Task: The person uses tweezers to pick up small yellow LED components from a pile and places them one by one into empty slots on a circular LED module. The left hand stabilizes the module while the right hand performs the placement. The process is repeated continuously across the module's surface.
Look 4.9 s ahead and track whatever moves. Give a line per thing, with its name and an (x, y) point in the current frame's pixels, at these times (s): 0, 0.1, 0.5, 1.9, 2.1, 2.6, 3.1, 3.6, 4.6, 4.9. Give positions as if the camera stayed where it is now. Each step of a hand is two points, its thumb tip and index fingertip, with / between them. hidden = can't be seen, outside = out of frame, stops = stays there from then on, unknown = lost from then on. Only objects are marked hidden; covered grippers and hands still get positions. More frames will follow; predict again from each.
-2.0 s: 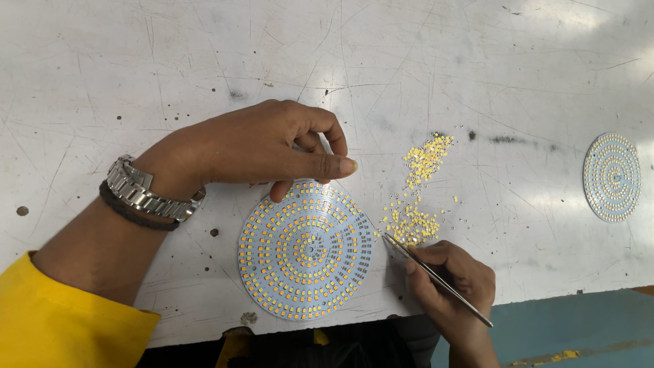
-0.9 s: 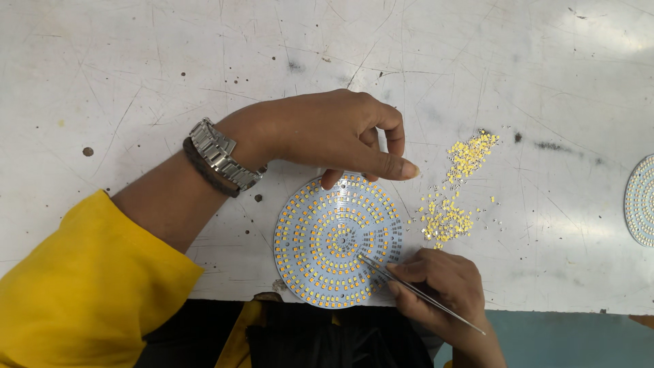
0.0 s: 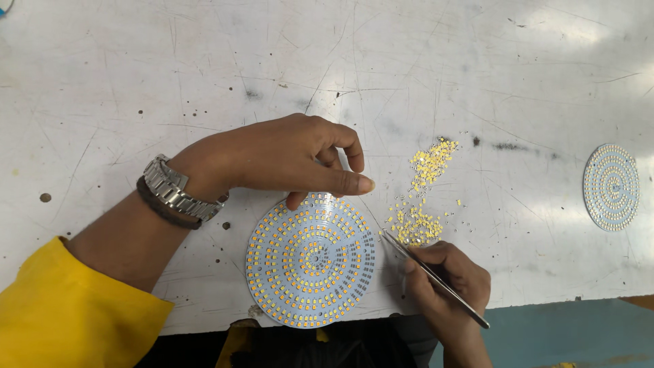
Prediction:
metal tweezers: (435, 279) (432, 279) (434, 308) (473, 294) (450, 307) (429, 329) (423, 325) (426, 324) (401, 346) (424, 328)
left hand: (372, 193)/(349, 178) (372, 192)/(350, 178) (370, 191)/(346, 181) (358, 191)/(341, 180) (358, 191)/(340, 180) (356, 192)/(339, 179) (356, 192)/(340, 179) (357, 191)/(341, 180) stops
right hand: (410, 260)/(415, 253) (406, 261)/(413, 254) (401, 285)/(410, 280) (454, 264)/(460, 262) (428, 279)/(438, 279) (402, 306)/(416, 300) (393, 301)/(409, 297) (399, 300)/(412, 299) (373, 325)/(387, 318) (397, 304)/(411, 298)

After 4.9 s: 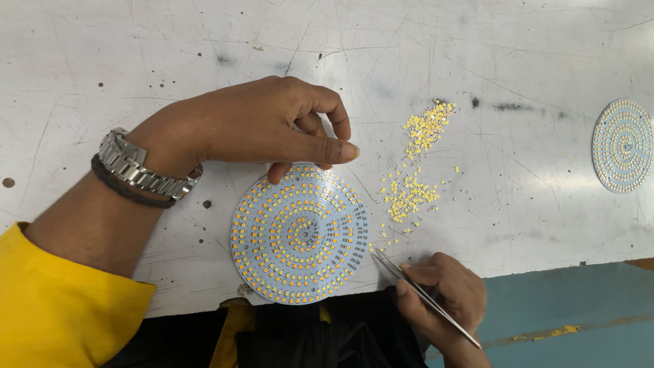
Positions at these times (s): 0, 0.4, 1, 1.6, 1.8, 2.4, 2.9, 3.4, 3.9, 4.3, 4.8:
metal tweezers: (426, 298) (422, 303) (384, 316) (388, 309) (420, 302) (425, 288) (419, 306) (416, 305) (412, 302) (438, 280) (435, 278)
right hand: (398, 277)/(412, 270) (393, 280)/(407, 274) (364, 292)/(376, 290) (358, 290)/(372, 282) (386, 275)/(400, 273) (397, 267)/(410, 265) (388, 287)/(401, 284) (384, 287)/(397, 283) (381, 285)/(395, 280) (409, 259)/(421, 257) (406, 258)/(421, 254)

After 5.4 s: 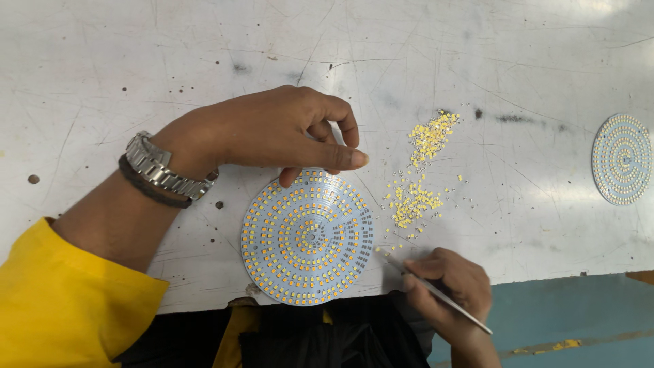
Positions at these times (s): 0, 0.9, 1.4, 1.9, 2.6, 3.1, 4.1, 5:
metal tweezers: (436, 292) (442, 297) (442, 297) (425, 299) (418, 298) (441, 276) (414, 289) (455, 287)
right hand: (402, 275)/(413, 269) (411, 280)/(424, 272) (410, 281)/(421, 274) (392, 285)/(402, 278) (385, 283)/(396, 273) (412, 258)/(423, 252) (379, 278)/(392, 269) (424, 268)/(436, 263)

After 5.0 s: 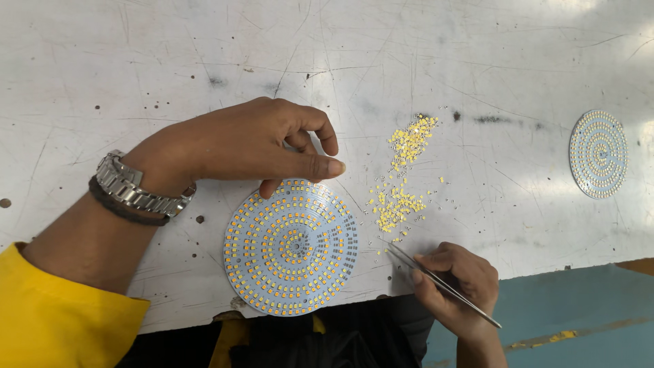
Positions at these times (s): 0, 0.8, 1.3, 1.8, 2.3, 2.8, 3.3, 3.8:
metal tweezers: (445, 286) (439, 286) (408, 278) (438, 285) (443, 285) (417, 274) (397, 272) (395, 270)
left hand: (338, 173)/(323, 165) (342, 174)/(325, 163) (348, 174)/(327, 163) (345, 173)/(327, 161) (336, 173)/(322, 161) (344, 175)/(329, 159) (354, 180)/(332, 165) (356, 178)/(332, 165)
right hand: (413, 269)/(425, 264) (408, 275)/(418, 266) (374, 275)/(384, 264) (403, 270)/(411, 261) (410, 271)/(424, 266) (388, 274)/(394, 261) (368, 272)/(373, 260) (364, 270)/(370, 257)

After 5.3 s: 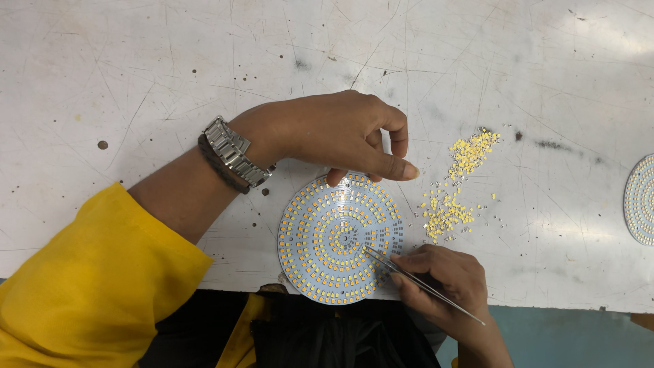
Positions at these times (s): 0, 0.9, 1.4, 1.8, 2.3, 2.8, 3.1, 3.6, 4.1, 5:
metal tweezers: (424, 285) (430, 279) (426, 289) (426, 289) (434, 285) (430, 280) (430, 280) (487, 254) (474, 246) (429, 245)
round LED module with empty slots: (340, 238) (340, 238) (340, 238) (340, 238) (340, 238) (340, 238) (340, 238) (340, 238) (340, 238) (324, 221)
left hand: (411, 181)/(385, 163) (412, 182)/(385, 164) (412, 182)/(386, 164) (410, 183)/(384, 165) (411, 182)/(385, 164) (412, 182)/(384, 166) (411, 182)/(383, 166) (401, 164)/(380, 154) (222, 151)/(217, 115) (195, 228)/(198, 178)
right hand: (392, 277)/(401, 263) (399, 275)/(403, 259) (394, 283)/(402, 268) (391, 282)/(400, 269) (399, 278)/(408, 265) (398, 277)/(403, 262) (399, 275)/(406, 262) (468, 239)/(467, 237) (461, 231)/(460, 231) (414, 229)/(409, 240)

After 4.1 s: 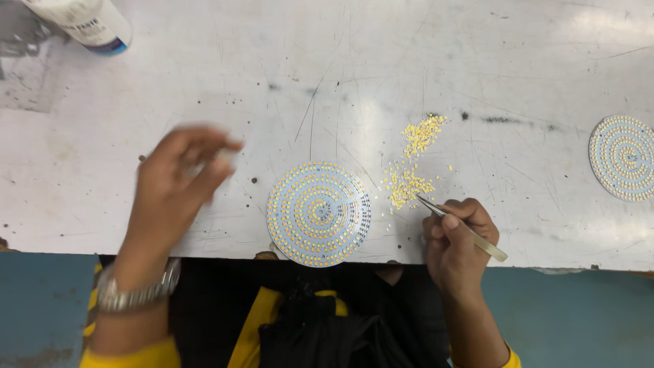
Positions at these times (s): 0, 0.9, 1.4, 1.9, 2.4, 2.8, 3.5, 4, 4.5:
metal tweezers: (462, 228) (416, 230) (384, 221) (400, 202) (392, 182) (456, 154) (470, 179) (473, 240) (503, 167)
round LED module with empty slots: (319, 214) (307, 207) (313, 190) stops
pile of small yellow LED components: (413, 163) (413, 163) (413, 163) (430, 144) (415, 135) (416, 134) (427, 142) (429, 153) (429, 153)
left hand: (228, 165)/(223, 140) (216, 236)/(218, 199) unknown
right hand: (448, 216)/(447, 217) (400, 217)/(398, 228) (364, 226)/(365, 222) (378, 202)/(379, 202) (369, 188)/(368, 183) (436, 143)/(430, 145) (462, 161)/(455, 164) (458, 238)/(449, 232) (492, 156)/(484, 156)

